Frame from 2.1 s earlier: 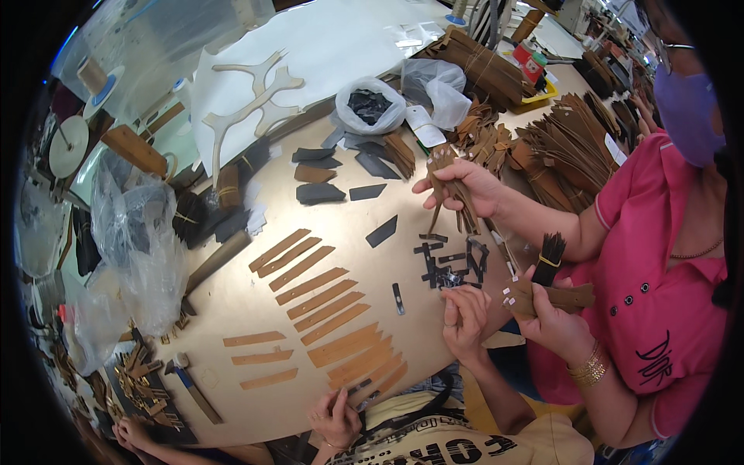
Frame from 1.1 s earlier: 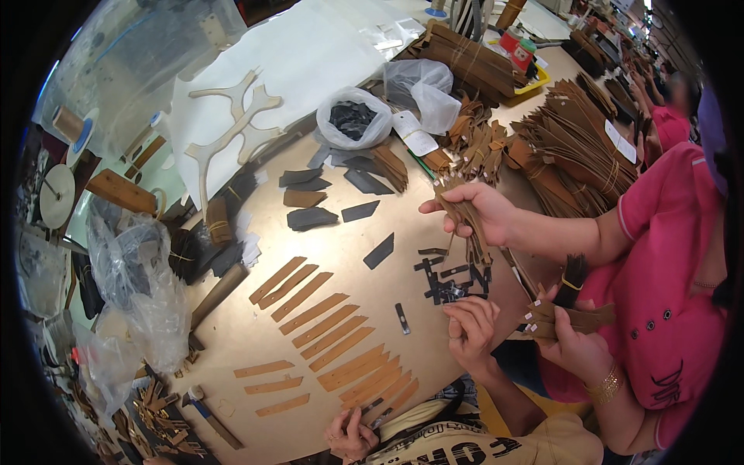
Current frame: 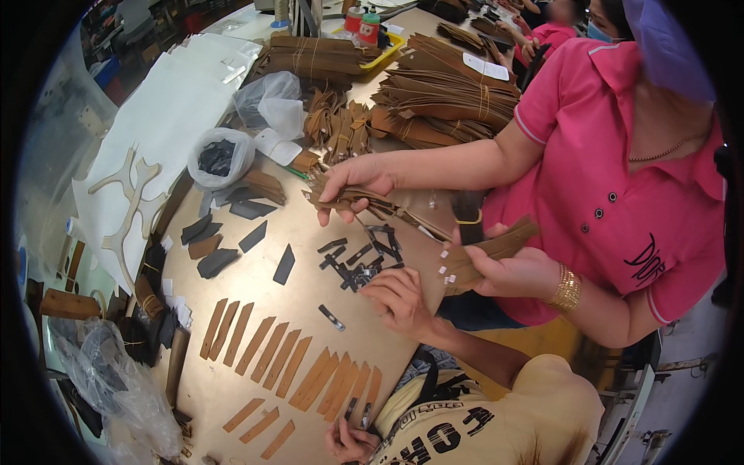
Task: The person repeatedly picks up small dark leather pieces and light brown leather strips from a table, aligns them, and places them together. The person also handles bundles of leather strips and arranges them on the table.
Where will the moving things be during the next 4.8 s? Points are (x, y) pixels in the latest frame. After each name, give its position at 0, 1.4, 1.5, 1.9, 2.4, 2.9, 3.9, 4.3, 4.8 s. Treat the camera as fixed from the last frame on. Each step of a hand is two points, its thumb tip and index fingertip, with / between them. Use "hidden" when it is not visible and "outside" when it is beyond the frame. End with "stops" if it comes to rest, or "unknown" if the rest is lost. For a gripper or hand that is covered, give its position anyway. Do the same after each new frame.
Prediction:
left hand: (343, 432)/(333, 420) (359, 429)/(352, 417) (359, 429)/(352, 417) (357, 432)/(350, 420) (357, 434)/(350, 421) (357, 435)/(351, 421) (353, 436)/(347, 423) (355, 434)/(349, 423) (311, 418)/(262, 392)
right hand: (377, 298)/(365, 290) (383, 294)/(371, 288) (382, 294)/(373, 290) (345, 255)/(326, 255) (323, 250)/(306, 249) (347, 266)/(333, 243) (371, 265)/(329, 273) (386, 258)/(357, 256) (385, 285)/(378, 276)

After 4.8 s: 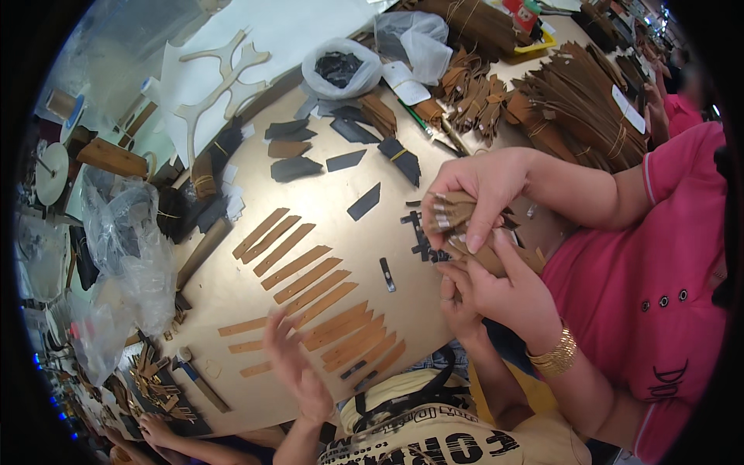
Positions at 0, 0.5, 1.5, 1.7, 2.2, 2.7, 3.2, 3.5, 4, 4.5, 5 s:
thin rubber band: (213, 369) (213, 369) (213, 369) (213, 369) hidden hidden hidden hidden hidden hidden (215, 316)
left hand: (316, 366)/(279, 317) (508, 301)/(481, 224) (191, 408)/(196, 361) (203, 393)/(210, 354) (240, 352)/(230, 347) (237, 334)/(227, 329) (254, 329)/(241, 322) (262, 328)/(247, 319) (267, 326)/(254, 317) (221, 334)/(207, 329) (215, 332)/(206, 330)
right hand: (451, 267)/(449, 256) (444, 274)/(444, 263) (411, 154)/(408, 133) (422, 144)/(419, 128) (427, 197)/(422, 179) (408, 201)/(404, 186) (390, 189)/(385, 176) (382, 189)/(378, 174) (385, 187)/(380, 173) (343, 204)/(333, 193) (219, 317)/(213, 305)

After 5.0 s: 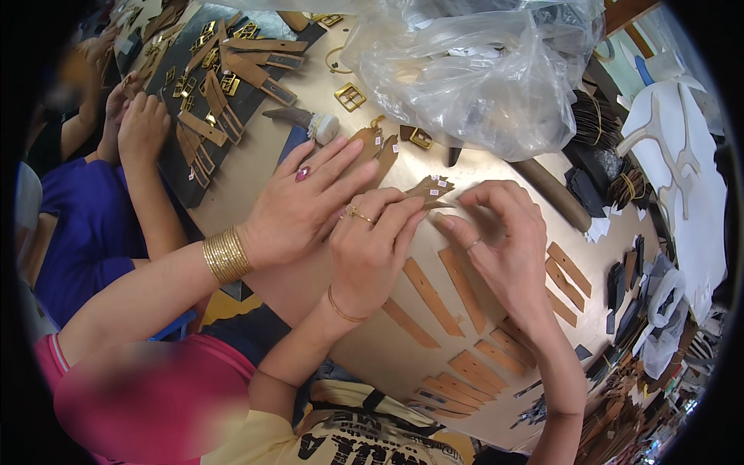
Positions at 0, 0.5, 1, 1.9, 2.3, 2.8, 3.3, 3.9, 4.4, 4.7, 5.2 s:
thin rubber band: (445, 206) (438, 222) (438, 228) (544, 319) (581, 393) (589, 398) stops
bundle of brown leather strips with white labels: (421, 195) (418, 198) (418, 198) (391, 190) (375, 159) (371, 143) (403, 177) (405, 172) (396, 168) (378, 152) (387, 167)
left hand: (419, 213)/(419, 199) (413, 222)/(416, 215) (411, 223)/(415, 218) (389, 202)/(384, 177) (374, 170)/(370, 141) (372, 156)/(368, 128) (404, 195)/(398, 164) (416, 187)/(377, 131) (403, 179)/(368, 126) (385, 166)/(357, 116) (389, 182)/(369, 124)
right hand: (451, 222)/(469, 207) (453, 237)/(462, 245) (452, 246)/(452, 257) (551, 332)/(562, 334) (584, 402)/(588, 405) (566, 428)/(566, 430) (577, 417)/(580, 415) (579, 420)/(580, 418) (573, 430)/(575, 428) (564, 433)/(566, 434) (561, 432)/(563, 431)

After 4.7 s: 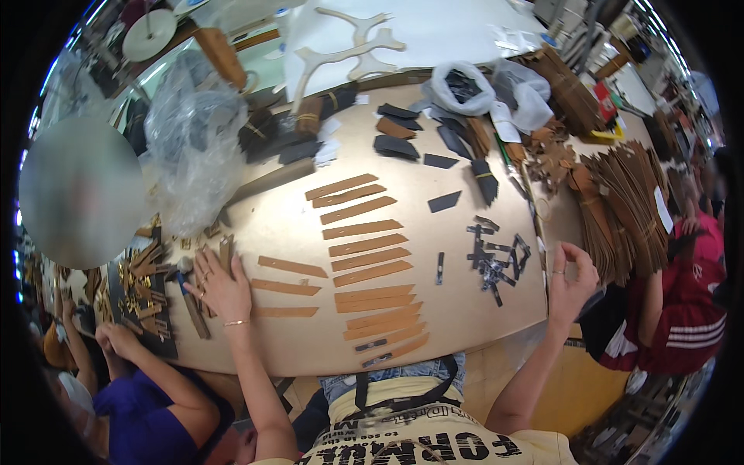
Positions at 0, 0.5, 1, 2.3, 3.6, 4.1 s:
bundle of brown leather strips with white labels: (226, 256) (222, 257) (227, 274) stops
left hand: (232, 258)/(203, 250) (228, 262)/(199, 247) (405, 333)/(383, 295) (375, 339)/(380, 311) (381, 390)/(387, 370) (355, 329)/(357, 311)
right hand: (560, 252)/(564, 250) (552, 254)/(557, 251) (469, 281)/(468, 274) (463, 283)/(466, 277) (413, 344)/(410, 337) (470, 294)/(474, 284)

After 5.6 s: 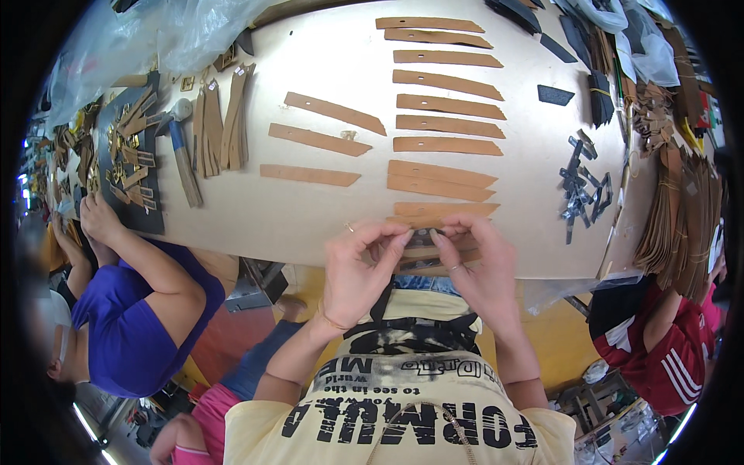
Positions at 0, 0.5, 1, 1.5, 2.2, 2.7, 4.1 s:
small black reinforcement strip: hidden hidden hidden hidden (571, 168) (580, 177) (429, 226)
left hand: (403, 239)/(403, 233) (398, 226)/(396, 220) (400, 230)/(399, 220) (390, 230)/(386, 222) (390, 211)/(392, 201) (481, 214)/(487, 194) (412, 233)/(420, 225)
right hand: (440, 240)/(447, 223) (431, 232)/(444, 206) (428, 233)/(443, 202) (428, 222)/(448, 191) (567, 169)/(576, 167) (577, 187)/(575, 181) (447, 231)/(451, 232)

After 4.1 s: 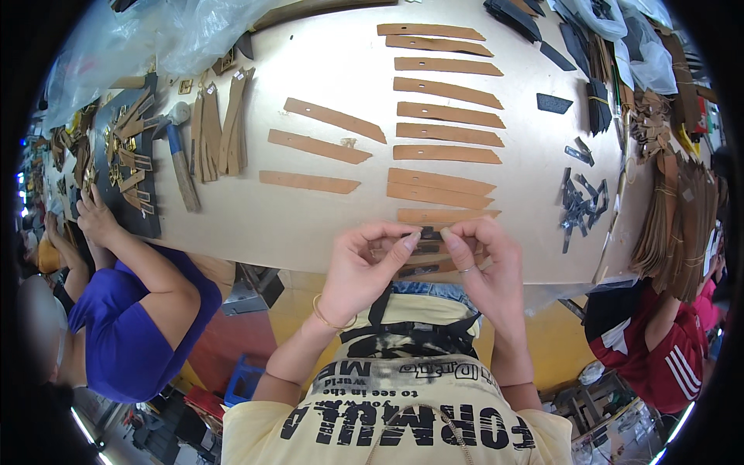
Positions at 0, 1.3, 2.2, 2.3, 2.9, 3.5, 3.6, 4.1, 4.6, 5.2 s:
small black reinforcement strip: (429, 234) (410, 232) (423, 216) stops
small black reinforcement strip: hidden hidden hidden hidden hidden hidden (563, 182) (570, 178) (560, 187) (487, 141)
left hand: (411, 240)/(419, 232) (407, 246)/(400, 214) (412, 220)/(405, 204) (412, 219)/(405, 202) (404, 242)/(415, 214) (380, 228)/(399, 206) (380, 222)/(401, 200) (431, 227)/(451, 214) (547, 182)/(552, 174) (458, 156)/(464, 155)
right hand: (446, 239)/(450, 239) (433, 245)/(445, 219) (441, 224)/(464, 199) (441, 225)/(464, 200) (457, 242)/(437, 220) (544, 222)/(555, 198) (561, 210)/(573, 193) (565, 183)/(567, 182) (557, 199)/(562, 189) (555, 188)/(580, 156)

